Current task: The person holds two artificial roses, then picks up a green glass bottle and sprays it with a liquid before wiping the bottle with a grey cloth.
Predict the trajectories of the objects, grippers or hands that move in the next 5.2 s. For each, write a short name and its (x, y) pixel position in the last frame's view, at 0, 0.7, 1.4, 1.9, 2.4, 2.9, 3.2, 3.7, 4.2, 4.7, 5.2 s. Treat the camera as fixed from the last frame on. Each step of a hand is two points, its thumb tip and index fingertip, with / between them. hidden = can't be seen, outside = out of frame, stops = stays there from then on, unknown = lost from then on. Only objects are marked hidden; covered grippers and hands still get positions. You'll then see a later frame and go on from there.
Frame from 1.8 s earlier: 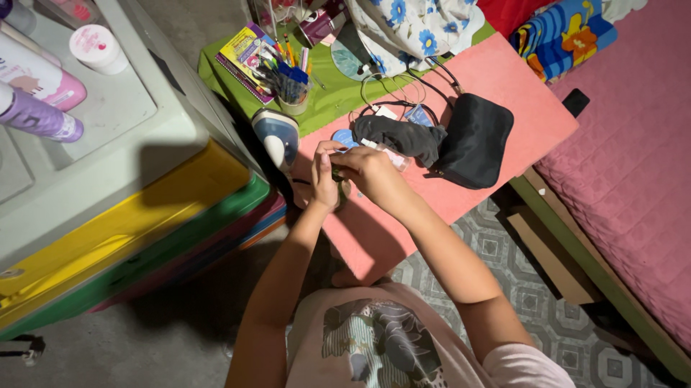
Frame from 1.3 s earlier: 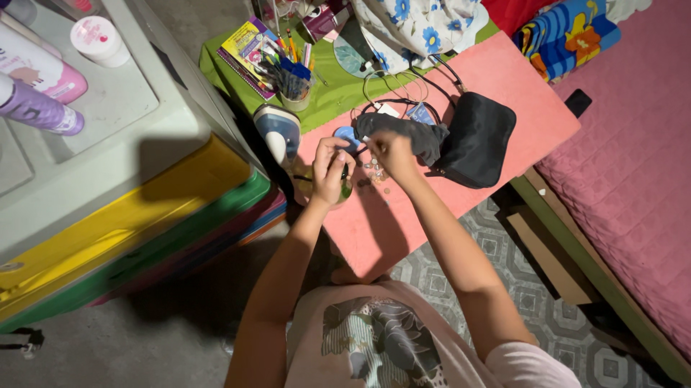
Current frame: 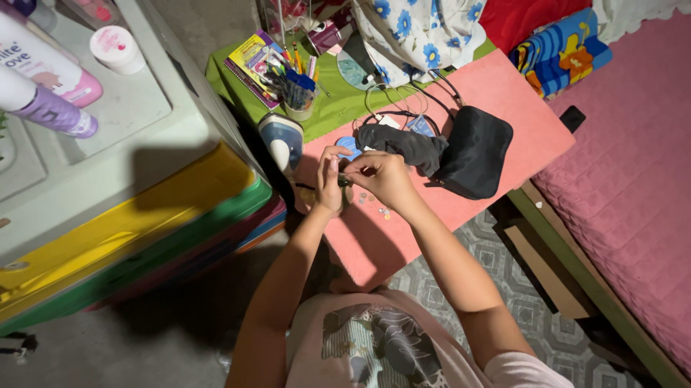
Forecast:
right hand: (350, 174)/(349, 168) (362, 158)/(361, 148) (386, 217)/(384, 212) (386, 198)/(383, 197) (342, 174)/(341, 166) (385, 192)/(382, 185) (389, 221)/(388, 215) (367, 204)/(371, 199) (366, 205)/(366, 205) (352, 170)/(354, 166) (345, 176)/(347, 167)

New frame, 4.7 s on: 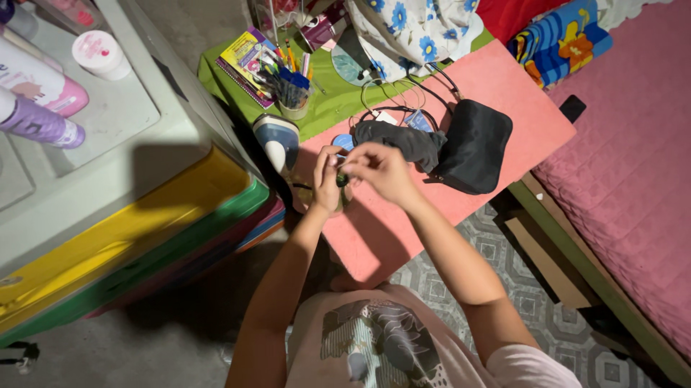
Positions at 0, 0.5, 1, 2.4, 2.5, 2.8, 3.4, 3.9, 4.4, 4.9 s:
small clear spray bottle: (383, 160) (383, 160) (383, 160) (383, 160) (383, 160) (382, 160) (380, 161) (379, 161) (421, 158) (414, 169)
right hand: (348, 167)/(350, 163) (340, 174)/(342, 165) (347, 164)/(347, 158) (374, 177)/(375, 176) (370, 166)/(372, 167) (347, 170)/(351, 163) (346, 160)/(342, 152) (386, 174)/(394, 160) (419, 173)/(413, 166) (400, 173)/(413, 160)

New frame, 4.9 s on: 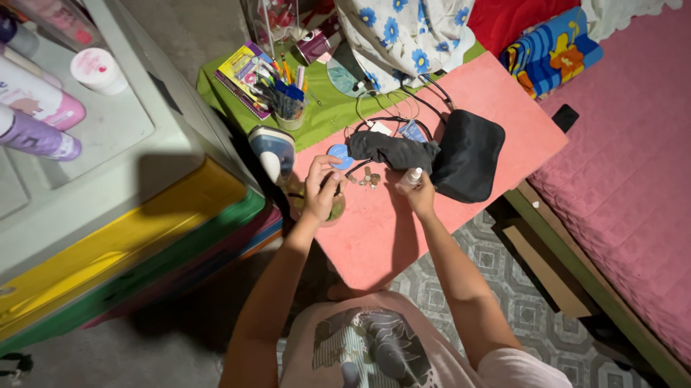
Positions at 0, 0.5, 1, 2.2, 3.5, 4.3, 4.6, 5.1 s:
left hand: (338, 174)/(337, 163) (337, 172)/(337, 165) (339, 171)/(341, 166) (317, 167)/(334, 158) (337, 176)/(337, 166) (322, 168)/(335, 163) (319, 170)/(336, 163) (336, 171)/(339, 166)
right hand: (396, 184)/(409, 171) (360, 179)/(359, 164) (371, 187)/(371, 185) (330, 188)/(324, 177) (366, 202)/(361, 192) (344, 172)/(348, 166) (334, 183)/(335, 176) (365, 188)/(366, 173)

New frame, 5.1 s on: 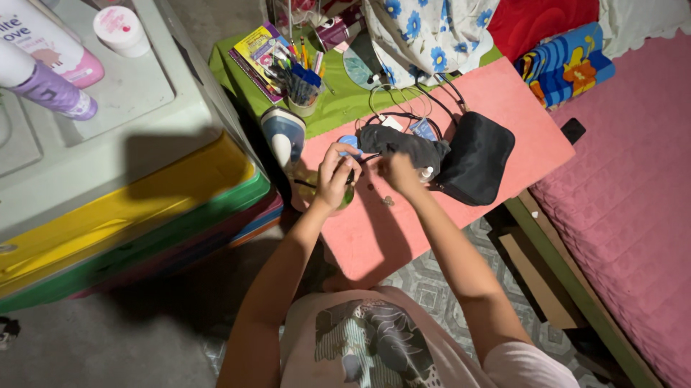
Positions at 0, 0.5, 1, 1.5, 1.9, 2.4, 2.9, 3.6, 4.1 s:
small coin: (374, 166) (374, 166) hidden hidden hidden (362, 169) (357, 173) (345, 174) hidden
left hand: (351, 160)/(353, 155) (348, 158)/(350, 153) (342, 156)/(350, 153) (331, 155)/(350, 153) (350, 165)/(352, 154) (347, 168)/(348, 156) (346, 169)/(349, 156) (331, 155)/(348, 151) (346, 161)/(346, 153)
right hand: (374, 180)/(377, 165) (383, 205)/(384, 201) (356, 161)/(359, 156) (347, 175)/(348, 166) (367, 149)/(366, 148) (361, 172)/(365, 168) (353, 176)/(358, 171) (347, 175)/(346, 166) (371, 159)/(371, 154)

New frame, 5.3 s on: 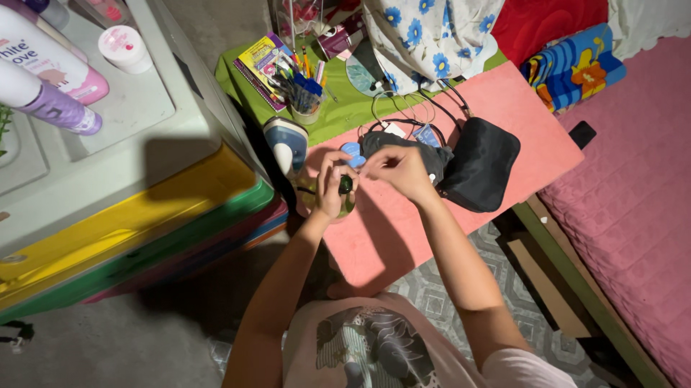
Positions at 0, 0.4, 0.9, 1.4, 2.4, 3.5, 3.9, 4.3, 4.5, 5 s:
green glass bottle: (343, 198) (343, 198) (334, 202) (360, 190) (354, 203) (335, 231) (315, 260) (332, 297) (323, 320) outside
small clear spray bottle: (431, 179) (431, 179) (431, 179) (431, 179) (421, 180) (386, 258) (378, 287) (403, 344) (391, 352) (348, 292)
left hand: (339, 169)/(348, 161) (339, 169)/(349, 158) (338, 143)/(345, 162) (296, 81)/(318, 116) (371, 181)/(363, 181) (361, 131)/(355, 155) (322, 144)/(323, 163) (304, 202)/(309, 211) (293, 226)/(300, 233) (150, 329)/(174, 320)
right hand: (371, 167)/(371, 166) (349, 178)/(350, 167) (373, 232)/(366, 203) (386, 228)/(367, 174) (411, 184)/(425, 168) (377, 238)/(383, 223) (365, 246)/(371, 233) (366, 268)/(375, 258) (356, 275)/(359, 266) (333, 257)/(334, 231)

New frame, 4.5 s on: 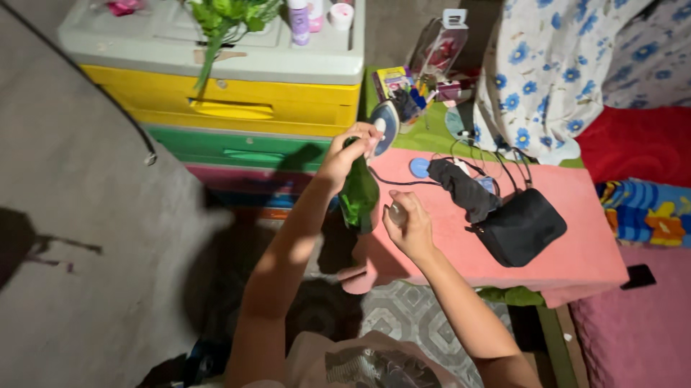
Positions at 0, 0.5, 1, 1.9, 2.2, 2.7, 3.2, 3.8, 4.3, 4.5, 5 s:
green glass bottle: (358, 192) (307, 171) (279, 180) (305, 181) (302, 182) (327, 177) (322, 178) (311, 181) (331, 183) (345, 182) (340, 186)
small clear spray bottle: (396, 213) (376, 207) (350, 192) (332, 200) (372, 202) (418, 216) (415, 220) stops
dark grey cloth: (463, 190) (463, 190) (463, 190) (463, 190) (463, 190) (463, 190) (460, 180) (574, 98) (544, 247) (381, 269) (364, 201)
left hand: (368, 140)/(369, 149) (281, 117)/(287, 131) (267, 120)/(269, 139) (318, 113)/(306, 121) (301, 116)/(297, 123) (312, 121)/(315, 137) (294, 135)/(300, 154) (284, 124)/(288, 144) (327, 105)/(327, 128) (333, 105)/(335, 133) (323, 131)/(324, 161)
right hand: (386, 209)/(394, 191) (369, 211)/(381, 188) (349, 198)/(364, 177) (341, 203)/(346, 185) (372, 208)/(380, 197) (414, 219)/(425, 210) (472, 196)/(488, 196) (626, 54)/(636, 52) (467, 152)/(479, 138) (375, 190)/(374, 178) (347, 219)/(373, 199)

